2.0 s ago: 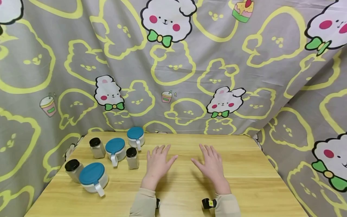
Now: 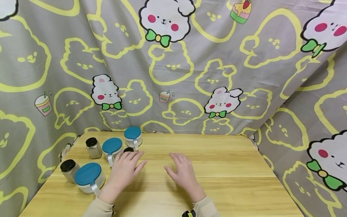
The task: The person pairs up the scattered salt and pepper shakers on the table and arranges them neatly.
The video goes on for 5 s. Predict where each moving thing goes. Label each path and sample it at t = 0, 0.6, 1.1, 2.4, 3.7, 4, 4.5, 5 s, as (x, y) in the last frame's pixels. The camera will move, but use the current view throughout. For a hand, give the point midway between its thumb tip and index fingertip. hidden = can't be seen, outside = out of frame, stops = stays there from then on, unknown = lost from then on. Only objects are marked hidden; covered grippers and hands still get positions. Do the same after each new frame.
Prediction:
left hand: (144, 159) (136, 156) (132, 152) (129, 153) (129, 157) stops
right hand: (167, 162) (161, 165) (157, 159) (149, 149) (139, 138) (136, 136) (135, 135) (134, 133)

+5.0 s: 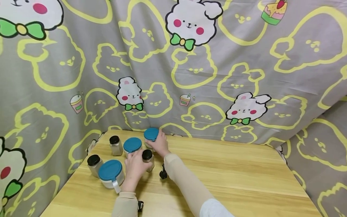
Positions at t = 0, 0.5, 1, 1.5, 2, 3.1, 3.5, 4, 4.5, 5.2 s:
white seasoning pot with blue lid and handle: (152, 138) (152, 138) (152, 138) (152, 139) (152, 140) (154, 140) (156, 140) (157, 141) (160, 142) (167, 144)
right hand: (153, 135) (153, 135) (152, 136) (152, 136) (153, 137) (153, 137) (153, 138) (155, 139) (158, 140) (166, 141)

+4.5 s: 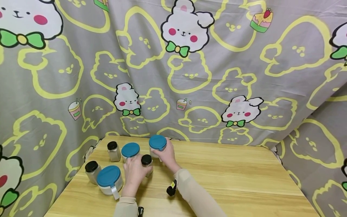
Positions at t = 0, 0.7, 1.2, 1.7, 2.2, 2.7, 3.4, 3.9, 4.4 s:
glass shaker with black lid: (147, 165) (150, 165) (154, 165) (158, 166) (163, 167) (168, 168) (174, 170) (178, 172) (182, 172)
white seasoning pot with blue lid and handle: (158, 146) (165, 148) (172, 149) (177, 150) (183, 151) (189, 154) (196, 157) (202, 159) (206, 161)
left hand: (148, 164) (151, 163) (155, 163) (160, 163) (165, 164) (170, 166) (175, 167) (180, 170) (184, 170)
right hand: (156, 145) (164, 145) (169, 147) (175, 148) (181, 149) (187, 152) (195, 155) (202, 158) (206, 159)

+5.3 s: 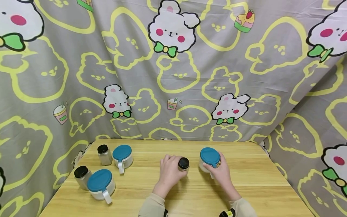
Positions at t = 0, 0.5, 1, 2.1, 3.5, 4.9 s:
glass shaker with black lid: (183, 169) (189, 167) (193, 167) (205, 164) (218, 161) (229, 165)
white seasoning pot with blue lid and handle: (209, 160) (216, 162) (223, 163) (236, 164) (248, 164) (251, 168)
left hand: (185, 167) (192, 166) (196, 165) (209, 163) (223, 160) (234, 165)
right hand: (210, 159) (217, 160) (225, 162) (239, 162) (252, 163) (256, 165)

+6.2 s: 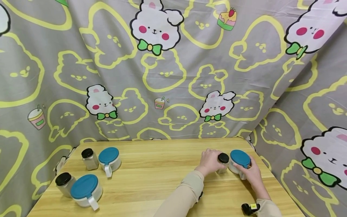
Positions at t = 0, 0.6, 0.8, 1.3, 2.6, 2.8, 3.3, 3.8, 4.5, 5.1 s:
left hand: (227, 164) (229, 164) (228, 163) (229, 162) (228, 161) (227, 159) (223, 158) (216, 158) (201, 161) (189, 164)
right hand: (242, 160) (243, 161) (243, 161) (243, 161) (244, 161) (244, 160) (246, 157) (247, 151) (236, 152) (227, 154)

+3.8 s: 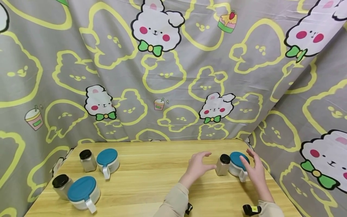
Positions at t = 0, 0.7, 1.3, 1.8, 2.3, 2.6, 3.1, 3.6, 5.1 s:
left hand: (215, 160) (201, 163) (189, 166) (177, 170) (166, 175) (158, 176) (145, 176) (135, 178) (77, 167)
right hand: (247, 153) (236, 154) (227, 156) (218, 158) (210, 162) (205, 164) (196, 167) (181, 171) (142, 175)

